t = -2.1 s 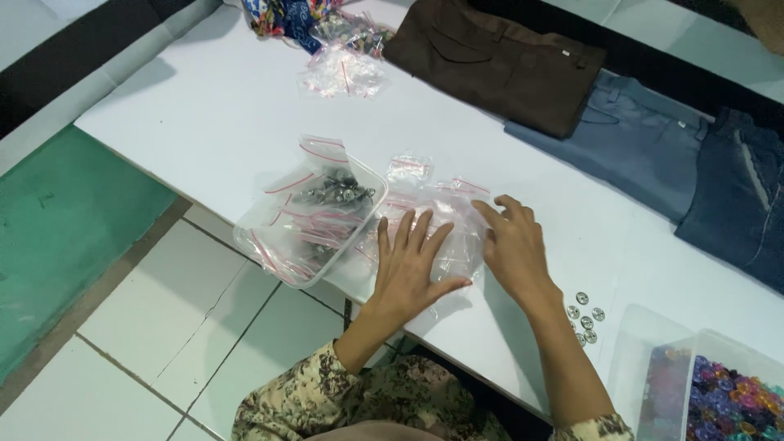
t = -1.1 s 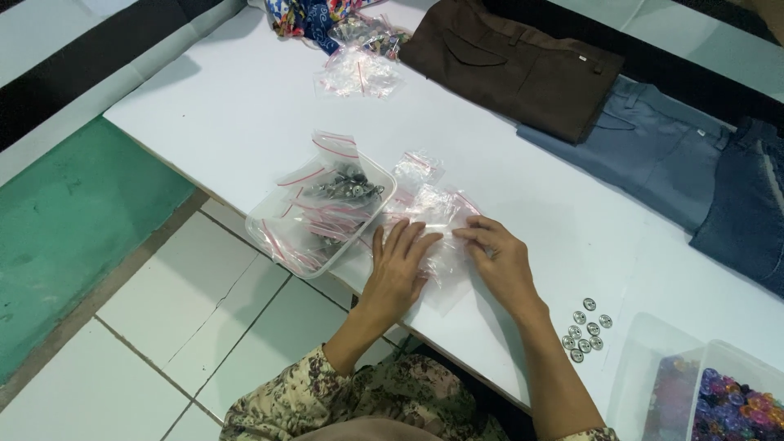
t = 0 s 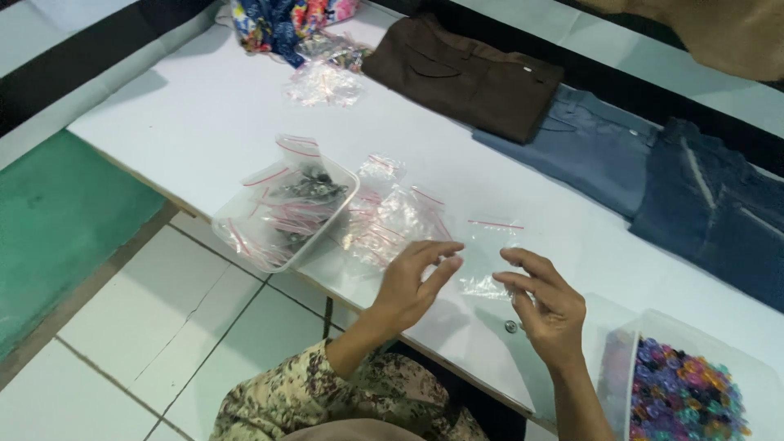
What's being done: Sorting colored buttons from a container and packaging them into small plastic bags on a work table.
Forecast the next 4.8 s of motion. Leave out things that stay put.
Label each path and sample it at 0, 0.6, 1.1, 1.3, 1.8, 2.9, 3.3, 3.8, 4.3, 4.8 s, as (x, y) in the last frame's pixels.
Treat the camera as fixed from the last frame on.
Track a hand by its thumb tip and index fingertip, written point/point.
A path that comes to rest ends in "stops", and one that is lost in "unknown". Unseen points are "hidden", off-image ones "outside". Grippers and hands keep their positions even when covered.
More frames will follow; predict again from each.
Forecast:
small clear zip bag with red seal: (491, 257) (558, 245) (553, 260) (550, 260) (547, 263) (535, 252) (537, 255) (538, 263) (535, 239) (538, 248)
dark gray button: (544, 286) (544, 286) hidden hidden hidden (551, 287) (565, 266) hidden hidden hidden
left hand: (457, 262)/(463, 246) (553, 248)/(554, 240) (538, 263)/(544, 256) (538, 266)/(542, 259) (545, 294)/(555, 250) (549, 277)/(549, 242) (549, 281)/(552, 243) (549, 287)/(556, 249) (544, 264)/(545, 224) (547, 272)/(550, 234)
right hand: (516, 285)/(497, 276) (590, 274)/(591, 257) (550, 272)/(560, 265) (547, 269)/(556, 265) (546, 271)/(549, 280) (543, 286)/(540, 285) (570, 270)/(571, 263) (575, 269)/(574, 262) (539, 299)/(543, 284) (532, 298)/(531, 291)

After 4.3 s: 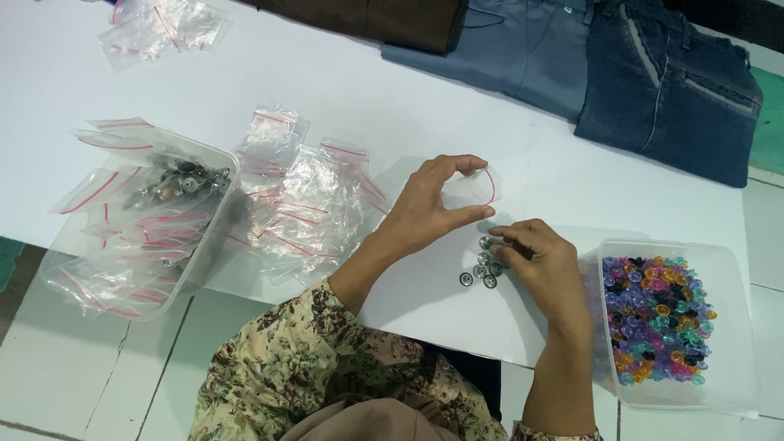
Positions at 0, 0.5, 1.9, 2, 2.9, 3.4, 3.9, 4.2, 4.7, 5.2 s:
small clear zip bag with red seal: (473, 187) (477, 197) (476, 189) (476, 191) (483, 207) (491, 227) (479, 189) (479, 192) (484, 199) (486, 207)
dark gray button: (479, 271) (479, 271) (479, 271) (479, 271) (479, 271) (479, 271) (479, 271) (494, 270) (499, 261) (498, 257)
dark gray button: (495, 268) (495, 268) (495, 268) (495, 268) (495, 268) (495, 268) (495, 268) (507, 268) (512, 261) hidden
dark gray button: (484, 258) (484, 258) (486, 260) (486, 267) (496, 245) (504, 228) hidden hidden hidden hidden
dark gray button: (485, 243) (480, 242) (452, 197) (452, 198) hidden hidden hidden hidden hidden hidden
left hand: (488, 214)/(481, 164) (493, 221)/(489, 174) (491, 219)/(485, 170) (493, 220)/(486, 171) (496, 233)/(494, 183) (502, 254)/(506, 204) (494, 216)/(486, 167) (495, 218)/(488, 169) (496, 226)/(492, 178) (497, 232)/(497, 185)
right hand: (491, 248)/(492, 230) (483, 246)/(480, 239) (478, 267)/(479, 252) (476, 282)/(481, 262) (497, 243)/(492, 241) (525, 226)/(524, 220) (500, 256)/(499, 239) (495, 274)/(490, 263) (495, 262)/(491, 253) (498, 257)/(492, 249)

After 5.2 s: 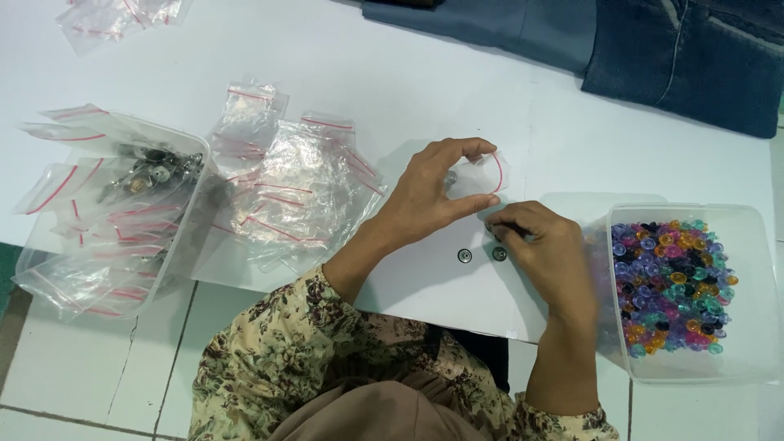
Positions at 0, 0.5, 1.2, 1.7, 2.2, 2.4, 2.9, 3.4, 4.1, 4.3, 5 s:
small clear zip bag with red seal: (479, 175) (477, 176) (477, 179) (469, 164) (471, 167) (473, 170) (485, 206) (486, 198) (534, 190) (533, 193) (518, 199)
dark gray button: (464, 255) (464, 255) (464, 255) (464, 255) (461, 251) (490, 224) (493, 197) hidden hidden hidden hidden
left hand: (492, 201)/(489, 150) (491, 201)/(487, 150) (494, 204)/(493, 150) (487, 188)/(479, 136) (487, 193)/(481, 140) (487, 196)/(481, 143) (503, 237)/(513, 183) (491, 190)/(522, 170) (492, 211)/(506, 181) (493, 216)/(505, 186) (493, 214)/(492, 205)
right hand: (495, 228)/(488, 220) (497, 229)/(486, 225) (536, 198)/(536, 192) (476, 259)/(473, 244) (464, 250)/(461, 248) (491, 229)/(494, 217) (538, 208)/(540, 202) (505, 209)/(514, 178) (509, 206)/(515, 200) (505, 208)/(512, 201) (502, 206)/(511, 200)

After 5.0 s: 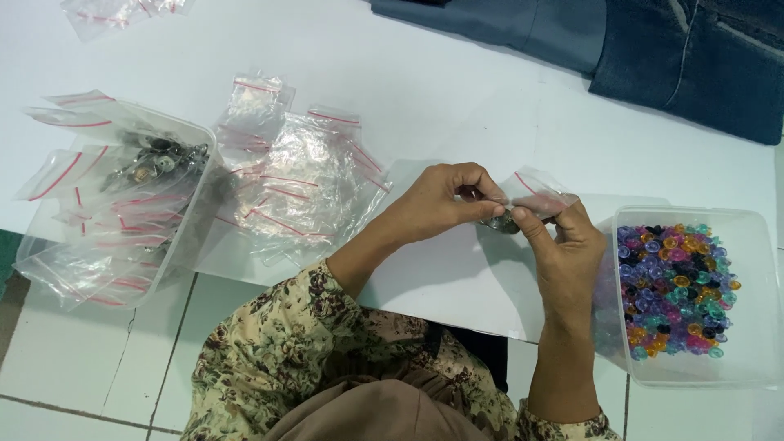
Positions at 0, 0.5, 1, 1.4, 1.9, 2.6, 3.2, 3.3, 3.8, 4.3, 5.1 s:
small clear zip bag with red seal: (527, 200) (517, 204) (517, 204) (506, 210) (506, 209) (513, 205) (505, 187) (494, 190) (268, 212) (69, 256) hidden
left hand: (501, 214)/(500, 206) (495, 210)/(497, 199) (499, 214)/(498, 206) (501, 204)/(504, 199) (509, 208)/(511, 197) (504, 198)/(508, 195) (468, 187)/(483, 159) (409, 221)/(421, 194) (51, 282)/(33, 265) (29, 301)/outside (286, 238)/(267, 212)
right hand: (511, 207)/(519, 201) (500, 212)/(506, 207) (523, 200)/(526, 197) (518, 203)/(516, 198) (519, 203)/(520, 199) (499, 214)/(501, 198) (515, 197)/(510, 194) (501, 197)/(498, 188) (280, 225)/(280, 216) (147, 244)/(134, 208) (564, 392)/(547, 369)

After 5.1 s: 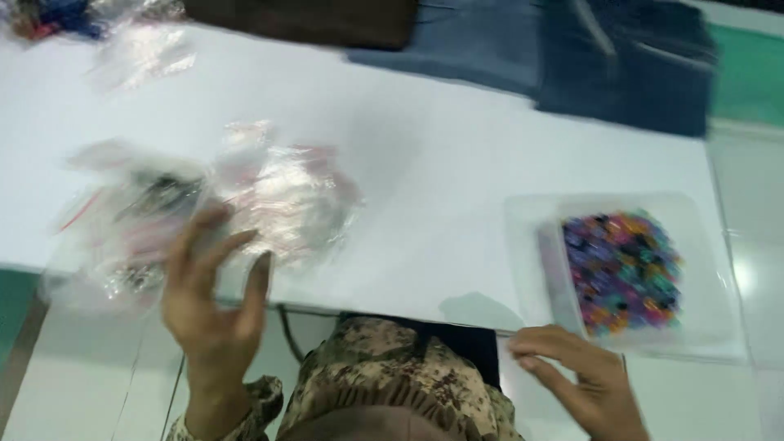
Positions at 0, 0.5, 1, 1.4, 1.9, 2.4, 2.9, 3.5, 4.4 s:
left hand: (266, 254)/(247, 233) (546, 245)/(576, 252) (577, 225)/(577, 220) (593, 209)/(598, 195) (436, 240)/(436, 227) (486, 217)/(491, 204) (570, 208)/(570, 216) (580, 199)/(589, 197) (434, 263)/(431, 248)
right hand: (526, 360)/(509, 343) (641, 286)/(637, 267) (611, 255)/(601, 239) (623, 226)/(618, 208) (456, 252)/(455, 239) (510, 249)/(505, 241) (599, 236)/(592, 230) (595, 229)/(594, 223) (451, 260)/(447, 246)

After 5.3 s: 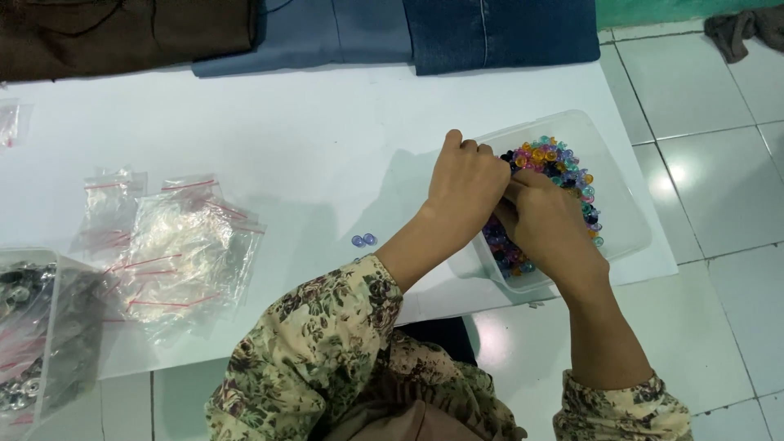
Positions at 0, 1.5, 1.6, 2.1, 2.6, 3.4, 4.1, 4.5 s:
translucent purple button: hidden hidden hidden hidden hidden (504, 182) (365, 283) hidden
left hand: (476, 176)/(481, 183) (351, 215)/(356, 204) (382, 207)/(387, 196) (476, 193)/(482, 200) (473, 195)/(480, 201) (456, 198)/(448, 210) (352, 284)/(348, 281) (371, 272)/(371, 264)
right hand: (495, 204)/(500, 202) (372, 235)/(365, 222) (407, 234)/(399, 221) (509, 206)/(508, 208) (504, 213)/(510, 212) (511, 190)/(513, 176) (370, 289)/(366, 275) (395, 311)/(391, 295)

